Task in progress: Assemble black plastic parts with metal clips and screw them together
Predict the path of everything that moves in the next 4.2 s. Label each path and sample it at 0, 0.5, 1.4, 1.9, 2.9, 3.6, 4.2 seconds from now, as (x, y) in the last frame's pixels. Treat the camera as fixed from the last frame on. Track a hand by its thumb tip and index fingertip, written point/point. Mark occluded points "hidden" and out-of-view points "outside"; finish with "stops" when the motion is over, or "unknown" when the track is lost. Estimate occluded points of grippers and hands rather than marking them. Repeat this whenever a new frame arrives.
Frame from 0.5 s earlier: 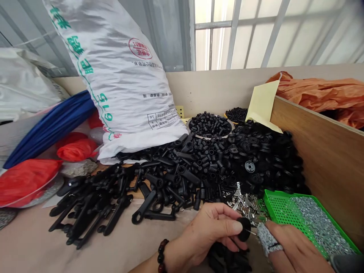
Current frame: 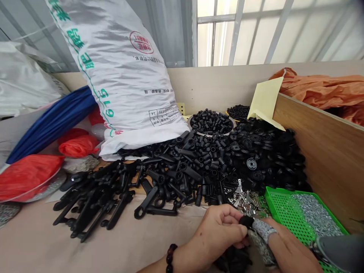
black plastic crank arm: (246, 223) (253, 245) outside outside outside outside outside
small metal clip: hidden (252, 253) outside outside outside outside hidden
left hand: (251, 232)/(245, 224) (257, 243)/(256, 242) outside outside outside outside outside

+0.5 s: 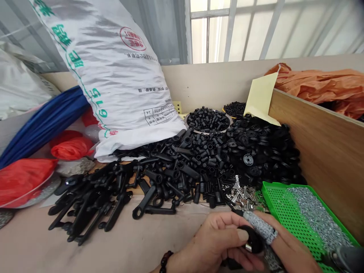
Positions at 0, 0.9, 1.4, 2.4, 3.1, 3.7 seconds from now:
black plastic crank arm: (251, 239) outside outside outside outside outside
small metal clip: (249, 247) outside outside outside outside hidden
left hand: (254, 238)/(254, 236) outside/(259, 269) outside outside outside outside
right hand: (268, 256)/(252, 223) outside unknown

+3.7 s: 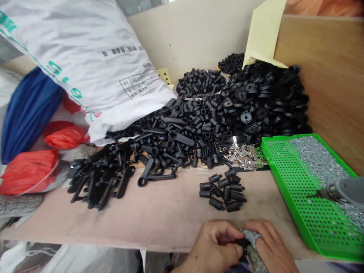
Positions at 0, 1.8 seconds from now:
black plastic crank arm: (241, 246) (222, 175)
left hand: (248, 256)/(240, 241) (217, 173)/(218, 169)
right hand: (254, 259)/(249, 248) (261, 173)/(264, 182)

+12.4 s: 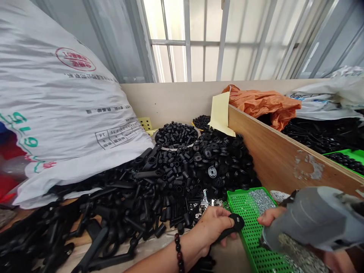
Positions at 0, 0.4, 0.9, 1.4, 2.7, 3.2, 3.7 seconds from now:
grey electric screwdriver: (313, 220) (298, 174) (277, 172) (276, 172) (279, 195) hidden hidden
right hand: (298, 216)/(268, 223) (261, 176)/(269, 179) (246, 173)/(257, 174) (245, 175)/(254, 176) (264, 181)/(261, 209) unknown

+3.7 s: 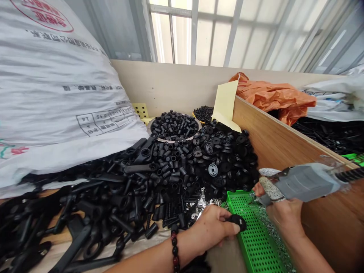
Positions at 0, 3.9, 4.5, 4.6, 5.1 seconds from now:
black plastic crank arm: hidden (128, 211) (184, 223) (190, 221) (208, 215)
left hand: (238, 230)/(238, 231) (122, 220)/(137, 208) (176, 235)/(183, 233) (191, 225)/(194, 224) (205, 220)/(208, 230)

